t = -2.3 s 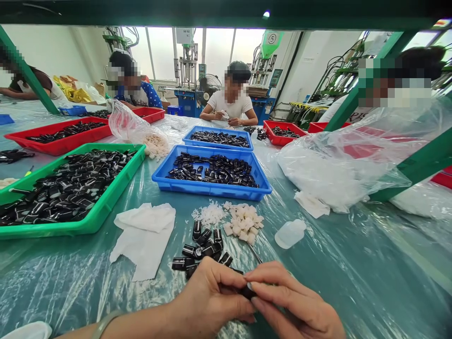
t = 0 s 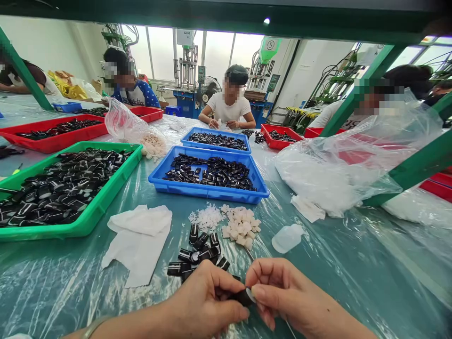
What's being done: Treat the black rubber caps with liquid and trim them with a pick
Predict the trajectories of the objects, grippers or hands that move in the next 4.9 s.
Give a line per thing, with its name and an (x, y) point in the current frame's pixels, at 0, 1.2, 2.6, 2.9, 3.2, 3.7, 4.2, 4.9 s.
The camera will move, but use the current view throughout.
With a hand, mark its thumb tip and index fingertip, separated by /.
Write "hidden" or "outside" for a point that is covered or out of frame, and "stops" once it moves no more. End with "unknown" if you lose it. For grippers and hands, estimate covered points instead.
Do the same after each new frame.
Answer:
black rubber cap: (244, 297) (242, 278) (150, 175) hidden hidden hidden hidden hidden
black rubber cap: hidden hidden (228, 285) (228, 285) (228, 282) (239, 271) (247, 282) (245, 288)
small clear plastic plug: (251, 295) (246, 260) hidden hidden hidden hidden hidden hidden
left hand: (254, 314)/(268, 317) (244, 299)/(265, 288) (156, 176)/(157, 175) (91, 164)/(90, 159) (177, 190)/(178, 185) (229, 264)/(237, 271) (240, 290)/(253, 294) (247, 282)/(240, 305)
right hand: (250, 288)/(249, 291) (258, 251)/(246, 255) unknown

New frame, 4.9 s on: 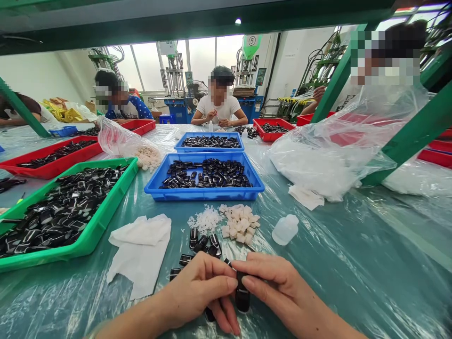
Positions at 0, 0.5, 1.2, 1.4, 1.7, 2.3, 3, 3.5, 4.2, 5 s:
black rubber cap: (242, 285) (239, 286) (236, 283) (236, 285) (240, 293) (241, 300) (240, 303) (239, 297) (241, 309) (239, 301)
metal tweezers: hidden hidden (263, 267) (264, 243) (292, 235) (290, 248) (292, 258) (316, 286) (285, 255) (321, 295)
left hand: (243, 279)/(240, 303) (245, 279)/(236, 298) (244, 283)/(238, 287) (244, 284)/(237, 288) (244, 291)/(243, 298) (242, 293)/(248, 300) (243, 295)/(249, 304) (242, 289)/(246, 299) (244, 301)/(249, 313) (239, 292)/(246, 307)
right hand: (243, 275)/(233, 291) (250, 268)/(240, 272) (287, 274)/(280, 284) (270, 263)/(265, 268) (277, 241)/(268, 239) (270, 259)/(265, 253) (271, 270)/(268, 266) (277, 283)/(277, 283) (271, 265)/(267, 264) (276, 288)/(273, 292)

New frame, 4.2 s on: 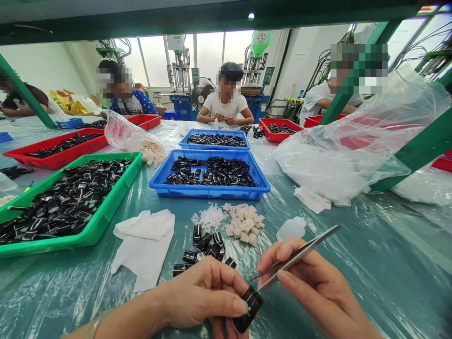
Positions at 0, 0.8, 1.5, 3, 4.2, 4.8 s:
black rubber cap: (247, 309) (245, 301) (242, 294) (249, 295) stops
metal tweezers: (295, 257) (335, 300) (318, 252) (278, 249) (273, 250) (273, 250)
left hand: (251, 301)/(254, 313) (246, 292)/(251, 306) (246, 289)/(254, 293) (255, 328)/(257, 301) stops
right hand: (280, 266)/(275, 266) (285, 290)/(284, 294) (290, 259)/(288, 253) (268, 248)/(265, 254) (263, 254)/(261, 257) (262, 254)/(260, 259)

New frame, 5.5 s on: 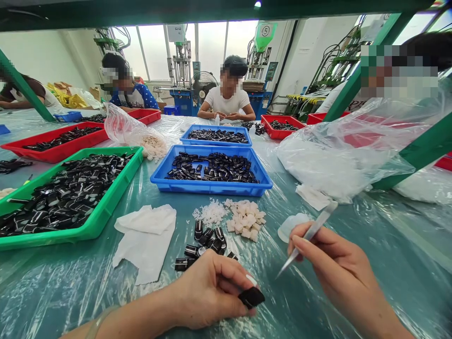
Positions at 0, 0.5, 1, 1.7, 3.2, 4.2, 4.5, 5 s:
black rubber cap: (251, 298) (251, 305) (251, 292) (254, 289) (250, 282) (251, 284) (252, 288) (253, 293)
metal tweezers: (308, 236) (257, 264) (269, 279) stops
small translucent squeeze bottle: (293, 227) (293, 227) (293, 227) (293, 227) (293, 227) (279, 252) (274, 261) (273, 269)
left hand: (258, 321)/(263, 301) (257, 318)/(266, 301) (258, 317)/(264, 295) (261, 316)/(267, 291) (261, 300)/(269, 297) (257, 307)/(264, 296) (259, 314)/(266, 303) (259, 320)/(267, 311)
right hand: (293, 235)/(291, 242) (266, 265)/(262, 262) (261, 284)/(235, 277) (257, 278)/(252, 281) (261, 282)/(258, 281) (284, 246)/(265, 233) (288, 248)/(261, 238) (286, 256)/(259, 247)

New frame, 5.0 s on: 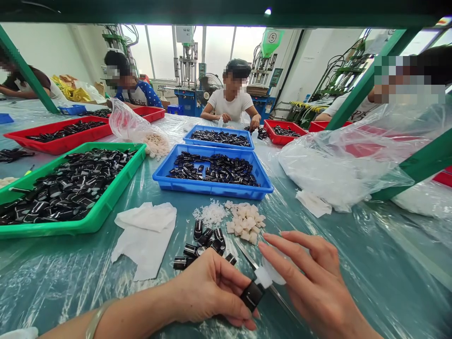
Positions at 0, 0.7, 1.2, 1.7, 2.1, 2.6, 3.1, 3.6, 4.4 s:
black rubber cap: (252, 295) (252, 296) (253, 299) (253, 304) stops
small translucent squeeze bottle: (272, 271) (274, 276) (276, 279) (277, 283) (278, 286) (277, 286) (276, 285) (274, 281) (278, 285)
left hand: (258, 321)/(265, 313) (257, 321)/(263, 310) (255, 324)/(265, 313) (260, 330)/(264, 317) (254, 329)/(264, 320) (255, 332)/(267, 323) stops
right hand: (286, 260)/(259, 249) (287, 262)/(261, 254) (285, 267)/(261, 255) (285, 271)/(262, 261) (288, 277)/(262, 263) (297, 283)/(263, 267) (298, 284)/(264, 265) (291, 282)/(263, 263) (284, 272)/(262, 263)

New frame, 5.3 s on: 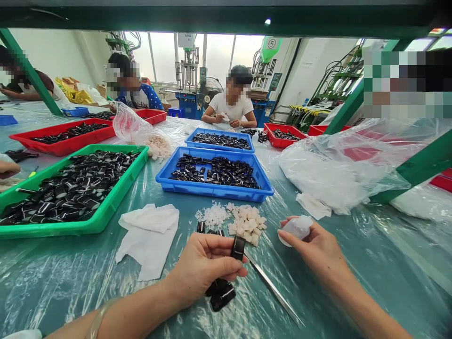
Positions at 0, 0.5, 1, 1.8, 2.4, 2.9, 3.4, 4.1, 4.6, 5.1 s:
black rubber cap: (238, 248) (235, 245) (234, 244) (236, 248) (243, 267) (246, 266) (247, 271) (249, 280) (251, 292) (251, 288)
small beige insert: hidden hidden (256, 241) (257, 243) (257, 243) (263, 257) (265, 261) (257, 263) (263, 265) (264, 266)
left hand: (248, 264)/(248, 252) (245, 258)/(245, 249) (245, 257)/(245, 248) (244, 251)/(245, 250) (255, 279)/(255, 263) (254, 278)/(257, 270) (255, 284)/(259, 282) (258, 292)/(262, 283) (254, 298)/(266, 286) (260, 303)/(265, 286)
right hand: (278, 227)/(284, 222) (278, 227)/(287, 216) (271, 247)/(262, 242) (261, 249)/(257, 254) (264, 249)/(255, 248) (261, 256)/(261, 258) (263, 263)/(261, 251) (263, 266)/(257, 259) (262, 268)/(259, 263) (263, 269)/(262, 269)

